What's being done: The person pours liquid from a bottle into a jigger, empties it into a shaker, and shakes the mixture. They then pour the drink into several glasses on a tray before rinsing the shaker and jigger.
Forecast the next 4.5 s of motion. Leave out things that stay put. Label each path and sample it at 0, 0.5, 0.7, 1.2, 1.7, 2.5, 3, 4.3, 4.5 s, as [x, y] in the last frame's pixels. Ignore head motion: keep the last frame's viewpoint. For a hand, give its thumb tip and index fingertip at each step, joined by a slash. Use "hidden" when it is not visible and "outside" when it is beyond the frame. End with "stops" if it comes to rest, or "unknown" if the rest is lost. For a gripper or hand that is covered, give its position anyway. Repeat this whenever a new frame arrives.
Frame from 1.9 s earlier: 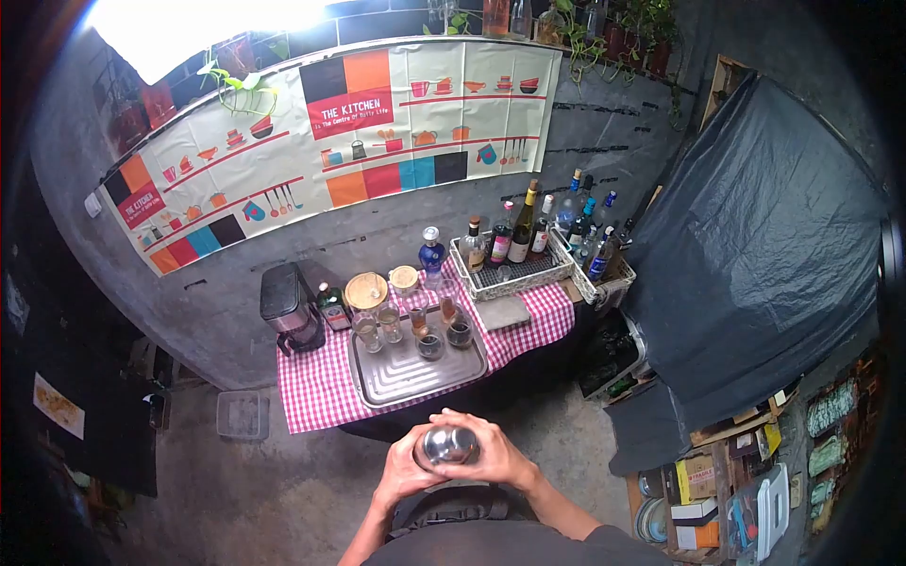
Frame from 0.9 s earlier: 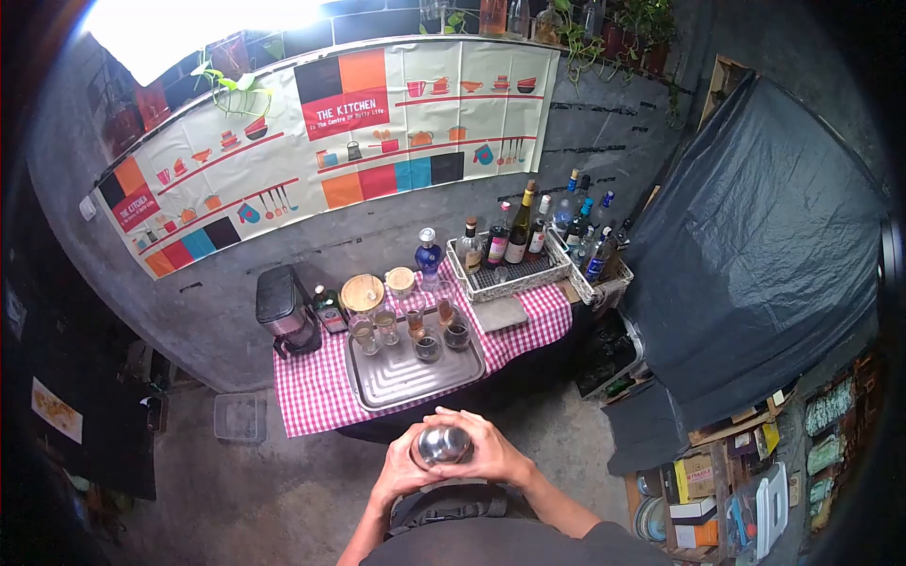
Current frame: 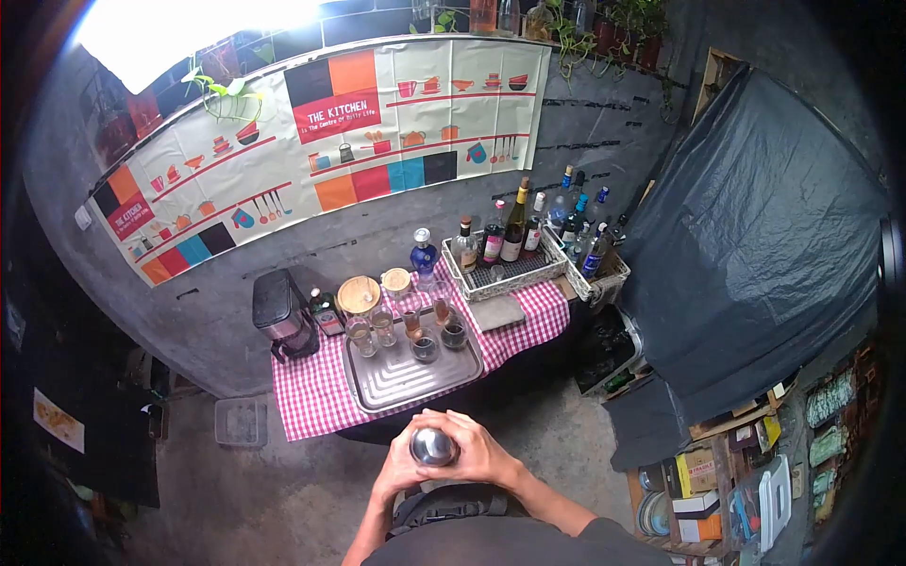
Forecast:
domed steel shaker lid: [432, 446] [448, 441] [435, 455] [449, 441] [437, 451] [447, 454] [433, 447] [446, 427] [437, 446]
left hand: [450, 464]/[435, 424] [456, 470]/[440, 429] [453, 473]/[440, 428] [456, 472]/[444, 432] [456, 466]/[445, 426] [450, 477]/[436, 441] [455, 476]/[444, 440] [452, 467]/[443, 429] [453, 466]/[444, 424]
right hand: [422, 468]/[420, 422] [438, 469]/[433, 417] [431, 480]/[425, 427] [440, 467]/[437, 417] [429, 476]/[427, 426] [434, 478]/[433, 431] [421, 473]/[427, 425] [430, 458]/[435, 410] [428, 470]/[429, 421]

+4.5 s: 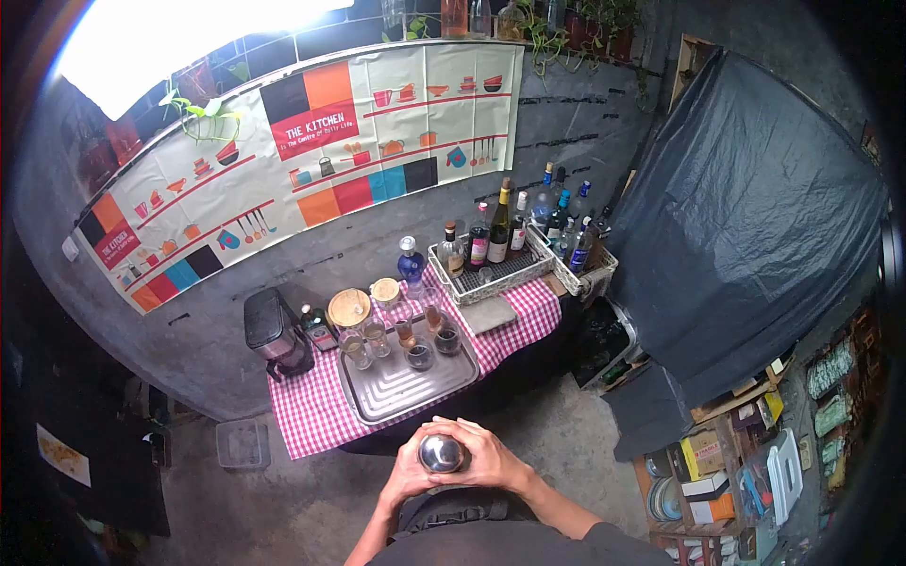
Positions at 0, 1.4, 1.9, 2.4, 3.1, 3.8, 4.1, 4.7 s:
steel cocktail shaker cup: [440, 454] [443, 458] [435, 462] [432, 475] [415, 463] [447, 465] [452, 445] [484, 374]
domed steel shaker lid: [440, 453] [443, 455] [455, 448] [430, 468] [424, 460] [484, 443] [519, 424] [523, 304]
left hand: [458, 471]/[446, 430] [461, 472]/[445, 433] [463, 478]/[446, 441] [452, 491]/[434, 444] [434, 482]/[425, 446] [447, 491]/[458, 446] [461, 466]/[460, 429] [497, 386]/[485, 359]
right hand: [434, 478]/[430, 429] [437, 478]/[435, 428] [444, 472]/[445, 425] [424, 494]/[417, 447] [397, 471]/[413, 440] [475, 454]/[474, 428] [533, 405]/[521, 415] [523, 284]/[533, 296]

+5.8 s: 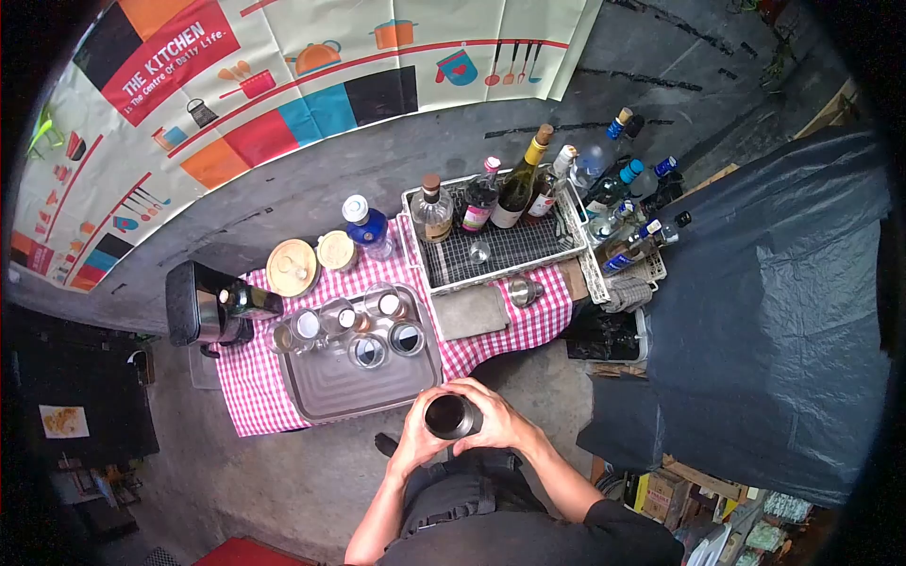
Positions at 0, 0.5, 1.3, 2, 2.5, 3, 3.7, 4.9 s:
steel cocktail shaker cup: [452, 416] [462, 373] [490, 315] [446, 396] [387, 399] [379, 378] [377, 371] [375, 367]
left hand: [465, 435]/[445, 391] [464, 410]/[434, 365] [470, 377]/[457, 339] [411, 428]/[405, 418] [299, 405]/[291, 397] [296, 396]/[280, 368] stops
right hand: [452, 453]/[445, 386] [447, 392]/[465, 349] [476, 326]/[501, 299] [430, 413]/[450, 372] [369, 410]/[397, 381] [366, 390]/[393, 362] [369, 388]/[391, 357] [368, 385]/[390, 354]

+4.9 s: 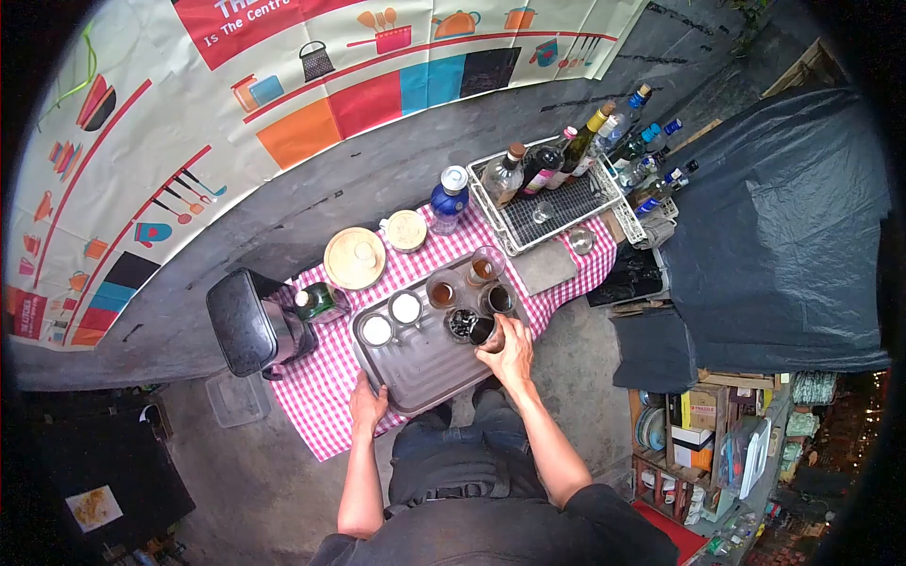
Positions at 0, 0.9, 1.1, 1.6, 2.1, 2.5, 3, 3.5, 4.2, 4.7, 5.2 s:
steel cocktail shaker cup: [486, 333] [524, 308] [523, 308] [525, 307] [526, 307] [521, 318] [488, 332] [486, 330] [523, 307] [522, 307] [487, 330]
right hand: [480, 352]/[499, 315] [514, 328]/[537, 294] [515, 328]/[536, 292] [518, 326]/[538, 291] [518, 326]/[539, 292] [507, 337]/[533, 302] [480, 352]/[496, 312] [480, 351]/[495, 310] [515, 328]/[534, 292] [512, 327]/[535, 292] [484, 351]/[495, 310]

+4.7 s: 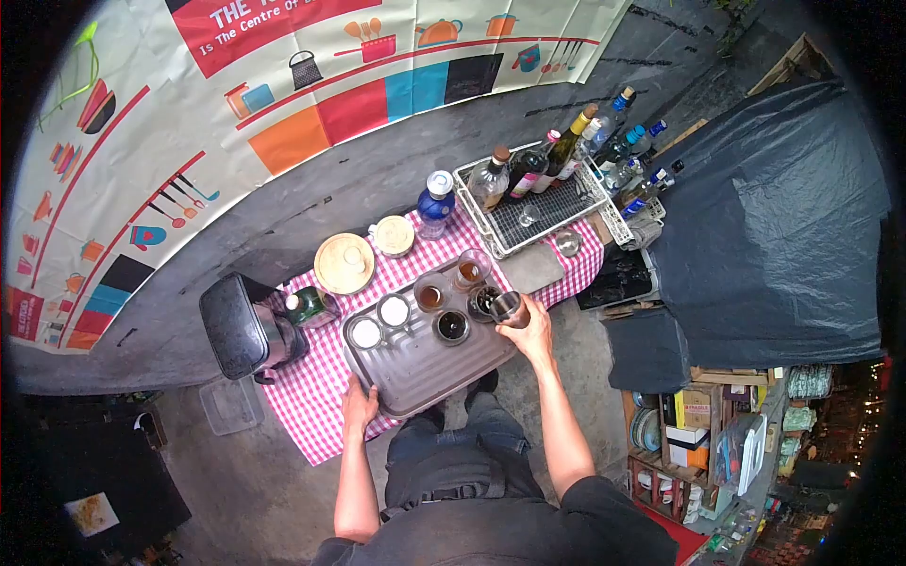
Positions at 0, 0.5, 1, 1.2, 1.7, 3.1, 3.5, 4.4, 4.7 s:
steel cocktail shaker cup: [510, 308] [475, 332] [472, 330] [480, 323] [507, 306] [506, 309] [519, 304] [644, 377] [662, 350]
left hand: [373, 386]/[348, 372] [375, 388]/[351, 374] [372, 388]/[349, 373] [373, 388]/[349, 373] [375, 387]/[350, 375] [375, 387]/[350, 374] [374, 389]/[351, 375] [555, 413]/[537, 388] [642, 386]/[630, 334]
right hand: [499, 329]/[522, 293] [472, 352]/[483, 312] [469, 350]/[478, 310] [472, 347]/[489, 306] [501, 328]/[516, 290] [497, 329]/[517, 294] [506, 325]/[532, 289] [630, 401]/[649, 359] [652, 375]/[665, 332]

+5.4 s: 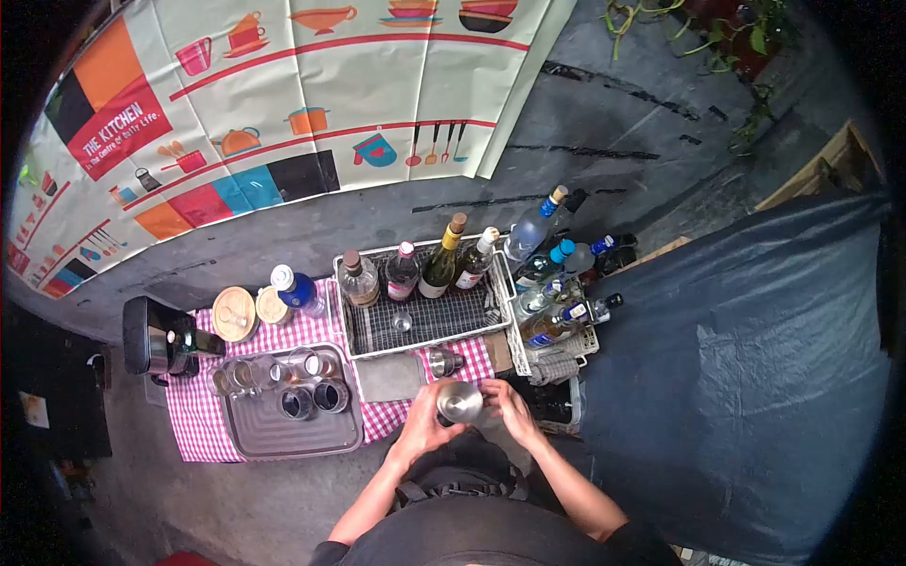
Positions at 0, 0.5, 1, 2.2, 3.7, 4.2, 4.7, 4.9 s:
steel cocktail shaker cup: [459, 403] [424, 382] [441, 367] stops
domed steel shaker lid: [444, 362] [442, 361] [462, 362] [470, 360] [470, 350] stops
left hand: [466, 425]/[452, 381] [433, 400]/[410, 368] [444, 386]/[426, 354] [442, 384]/[419, 354] [374, 319]/[366, 343] [371, 266]/[350, 250] [358, 261]/[355, 259] [346, 263]/[344, 254]
right hand: [490, 391]/[487, 379] [453, 349]/[449, 369] [462, 351]/[465, 356] [466, 353]/[484, 345] [488, 335]/[490, 348] [484, 342]/[487, 350] [489, 344]/[490, 350] [483, 349]/[484, 352]

